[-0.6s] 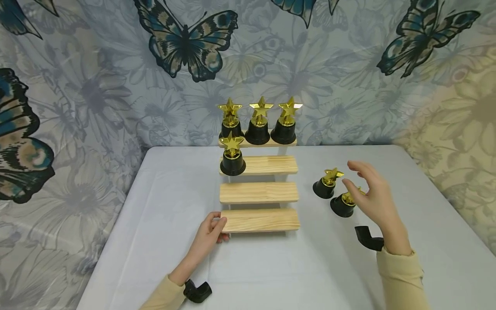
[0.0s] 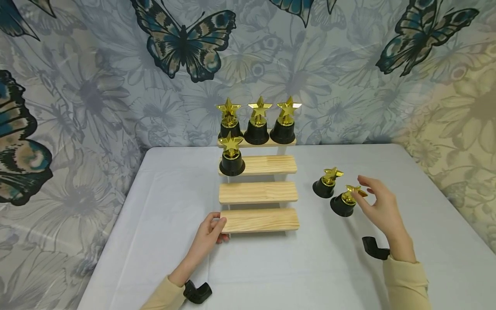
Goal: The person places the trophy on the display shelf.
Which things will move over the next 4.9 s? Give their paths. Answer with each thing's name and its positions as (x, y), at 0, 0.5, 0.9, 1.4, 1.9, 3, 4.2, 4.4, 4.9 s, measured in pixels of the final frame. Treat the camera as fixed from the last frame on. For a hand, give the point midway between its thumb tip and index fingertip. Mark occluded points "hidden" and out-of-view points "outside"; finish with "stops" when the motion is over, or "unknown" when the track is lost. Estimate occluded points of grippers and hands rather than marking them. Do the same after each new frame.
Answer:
gold star trophy with black base: (347, 201) (346, 200) (346, 200) (347, 201) (352, 196) (339, 171) (278, 159) (272, 158) (262, 156)
right hand: (363, 187) (360, 190) (361, 190) (362, 190) (368, 185) (356, 159) (290, 143) (283, 143) (271, 140)

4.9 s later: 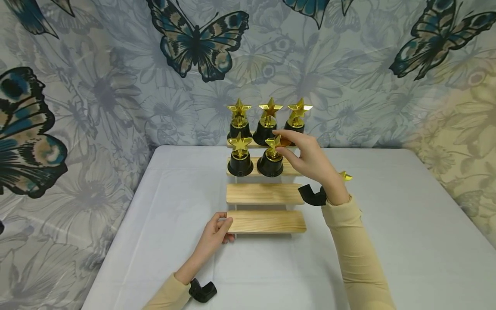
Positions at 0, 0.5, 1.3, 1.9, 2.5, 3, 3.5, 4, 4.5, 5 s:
right hand: (282, 142) (277, 140) (275, 138) (297, 135) (326, 147) (341, 160) (346, 170) stops

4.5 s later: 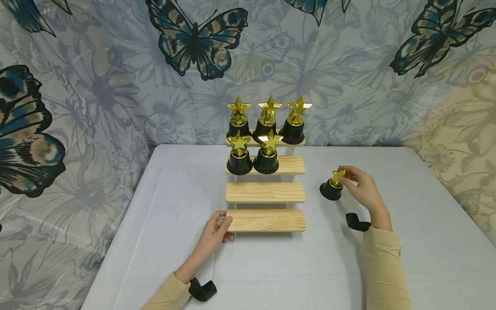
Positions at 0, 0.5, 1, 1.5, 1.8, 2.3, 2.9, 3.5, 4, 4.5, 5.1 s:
gold star trophy with black base: (334, 185) (333, 185) (335, 180) (336, 172) (334, 171) (325, 167) (309, 161) (297, 158) (294, 156) stops
right hand: (346, 173) (346, 172) (350, 167) (353, 158) (351, 157) (343, 152) (326, 146) (312, 141) (307, 139) stops

